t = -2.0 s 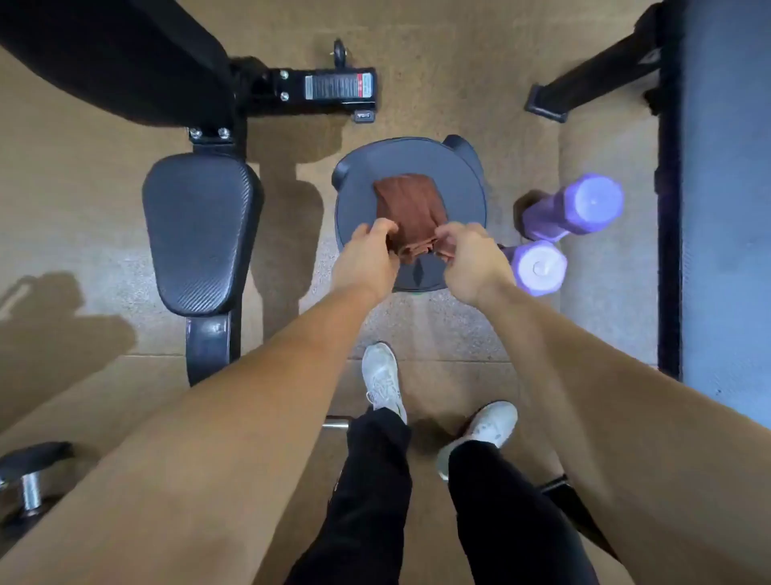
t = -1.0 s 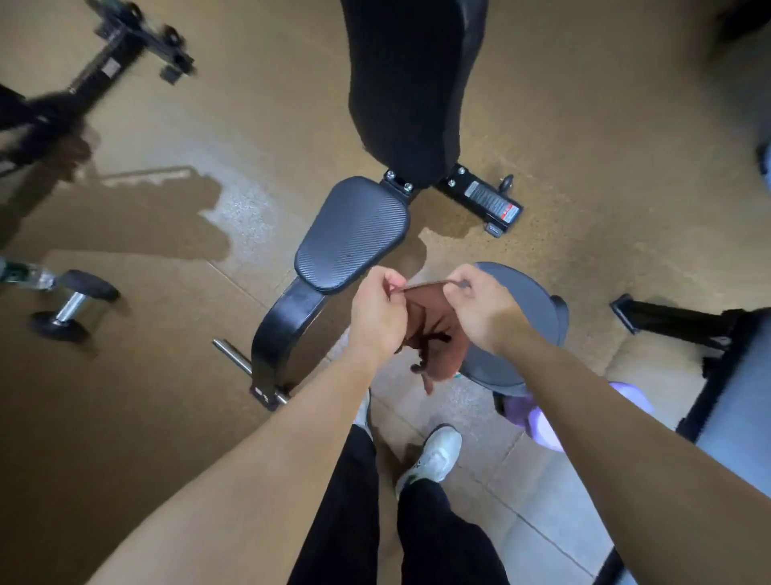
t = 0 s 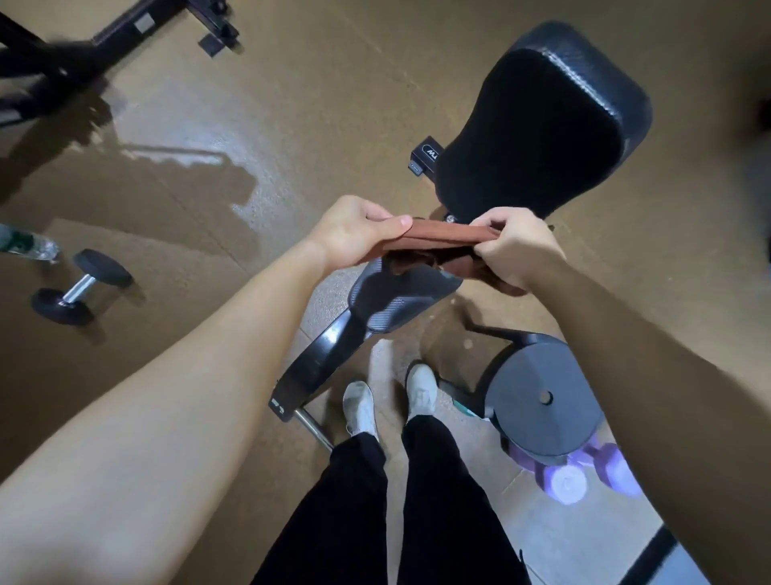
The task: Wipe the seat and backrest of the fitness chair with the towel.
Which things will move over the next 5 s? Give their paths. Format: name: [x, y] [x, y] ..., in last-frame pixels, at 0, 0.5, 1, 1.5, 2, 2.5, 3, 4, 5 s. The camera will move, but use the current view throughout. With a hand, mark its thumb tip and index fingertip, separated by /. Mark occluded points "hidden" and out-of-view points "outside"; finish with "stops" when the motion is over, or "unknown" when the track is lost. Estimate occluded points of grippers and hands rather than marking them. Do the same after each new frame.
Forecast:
brown towel: [438, 245] [411, 274] [412, 242] [374, 280] [424, 238] [389, 258] [374, 303] [438, 257] [441, 280]
left hand: [413, 219]/[401, 244] [379, 264]/[384, 257] [410, 254]/[402, 233] [369, 313]/[359, 289] [420, 229]/[413, 216] [386, 288]/[379, 265] [367, 283]/[361, 278] [437, 232]/[433, 227] [422, 308]/[434, 286]
right hand: [475, 250]/[465, 243] [425, 267]/[436, 253] [417, 260]/[417, 236] [378, 314]/[375, 290] [427, 234]/[426, 215] [394, 288]/[393, 266] [362, 275]/[367, 275] [445, 235]/[446, 227] [432, 303]/[444, 302]

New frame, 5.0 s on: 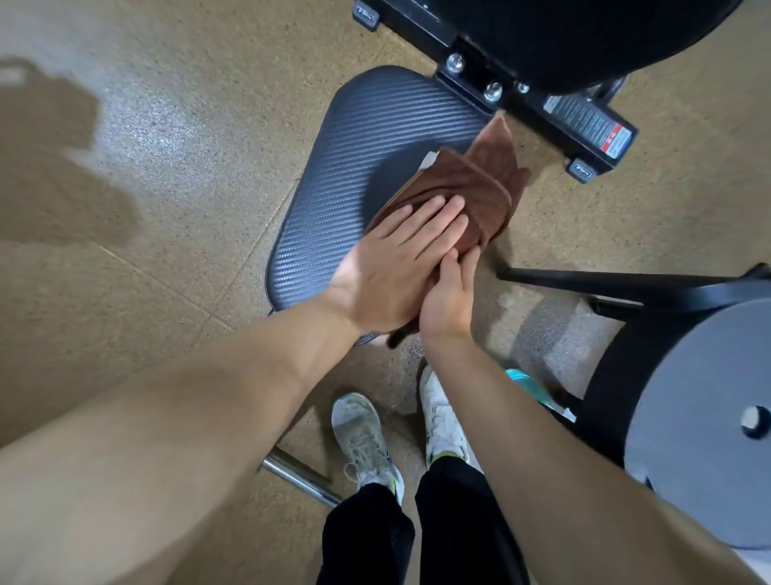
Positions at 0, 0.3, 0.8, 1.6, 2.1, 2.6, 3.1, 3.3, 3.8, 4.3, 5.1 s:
brown towel: [464, 199] [469, 167] [367, 308] [303, 290] [331, 174] [369, 237] outside hidden outside outside hidden
left hand: [434, 271]/[452, 216] [472, 239]/[490, 191] [321, 366]/[349, 315] [334, 350]/[266, 308] [316, 183]/[308, 170] [382, 323]/[366, 295] outside unknown
right hand: [451, 253]/[472, 244] [485, 210]/[488, 215] [351, 347]/[343, 336] [339, 353]/[292, 291] [334, 184]/[320, 137] [391, 312]/[385, 275] outside unknown

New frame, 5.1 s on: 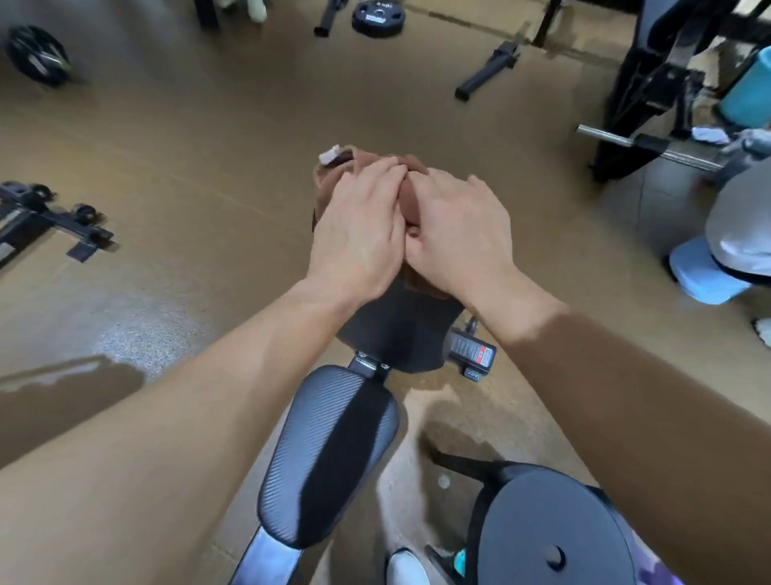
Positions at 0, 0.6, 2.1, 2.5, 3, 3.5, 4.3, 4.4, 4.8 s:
brown towel: [406, 199] [374, 181] [324, 240] [326, 292] [335, 331] [333, 275] [389, 263] [388, 295] [371, 351]
left hand: [390, 200]/[395, 168] [367, 184]/[377, 163] [345, 317]/[335, 297] [321, 345]/[324, 357] [344, 361]/[352, 354] [338, 301]/[345, 304] [398, 300]/[407, 305] [397, 322]/[407, 327] [381, 374]/[389, 371]
right hand: [405, 218]/[407, 183] [379, 188]/[391, 173] [300, 284]/[318, 267] [297, 316]/[309, 317] [365, 355]/[354, 335] [360, 310]/[350, 285] [421, 297]/[410, 269] [420, 324]/[406, 297] [390, 386]/[373, 362]

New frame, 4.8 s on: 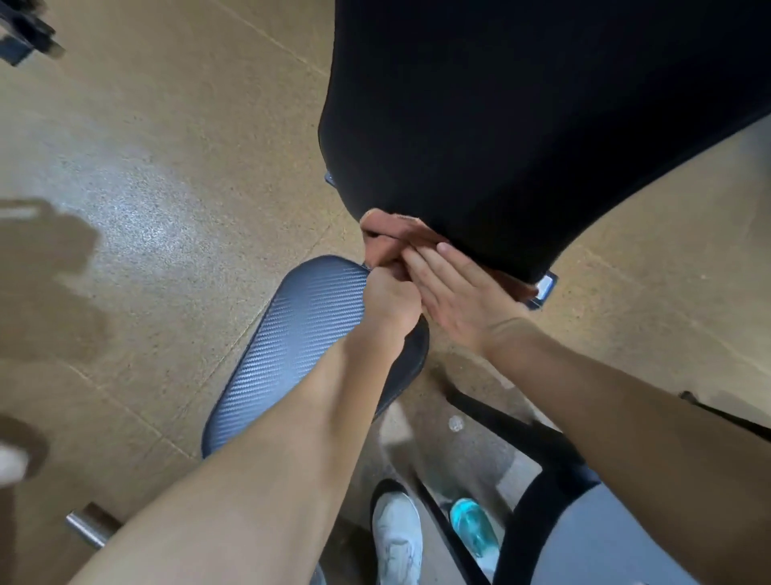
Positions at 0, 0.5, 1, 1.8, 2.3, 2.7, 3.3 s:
brown towel: [404, 239] [320, 149] [382, 250] hidden outside outside [585, 218]
left hand: [414, 278]/[428, 276] [342, 215]/[358, 187] [402, 300]/[410, 280] unknown
right hand: [427, 300]/[405, 256] [355, 217]/[331, 161] [407, 300]/[386, 259] unknown

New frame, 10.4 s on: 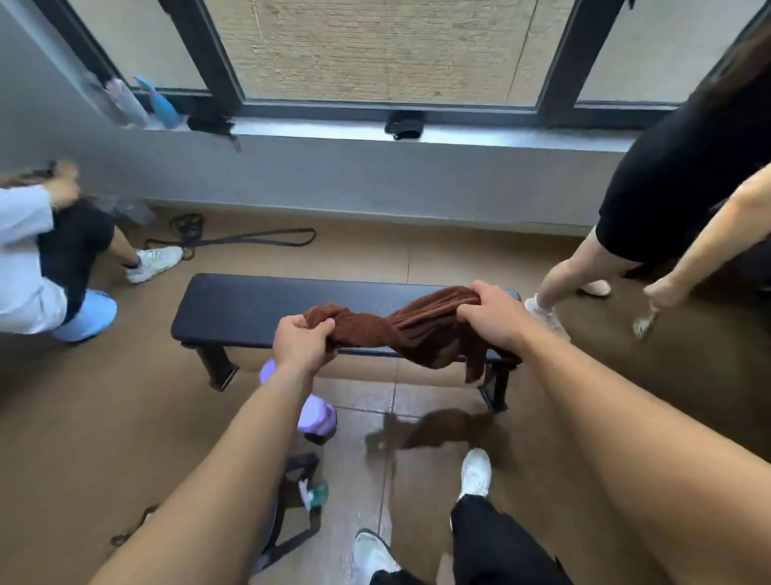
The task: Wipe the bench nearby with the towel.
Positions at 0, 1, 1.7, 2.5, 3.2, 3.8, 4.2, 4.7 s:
brown towel: [416, 328] [481, 256] [478, 308] [478, 298] [432, 304] [457, 312] [405, 311] [388, 316]
left hand: [332, 323]/[329, 328] [422, 246]/[426, 248] [475, 311]/[464, 296] [476, 298]/[470, 287] [427, 313]/[422, 297] [446, 324]/[444, 307] [407, 323]/[396, 310] [390, 327]/[374, 318]
right hand: [459, 309]/[457, 306] [547, 251]/[536, 248] [484, 316]/[486, 298] [484, 299]/[487, 289] [438, 312]/[443, 295] [456, 327]/[464, 310] [419, 319]/[411, 304] [398, 321]/[387, 306]

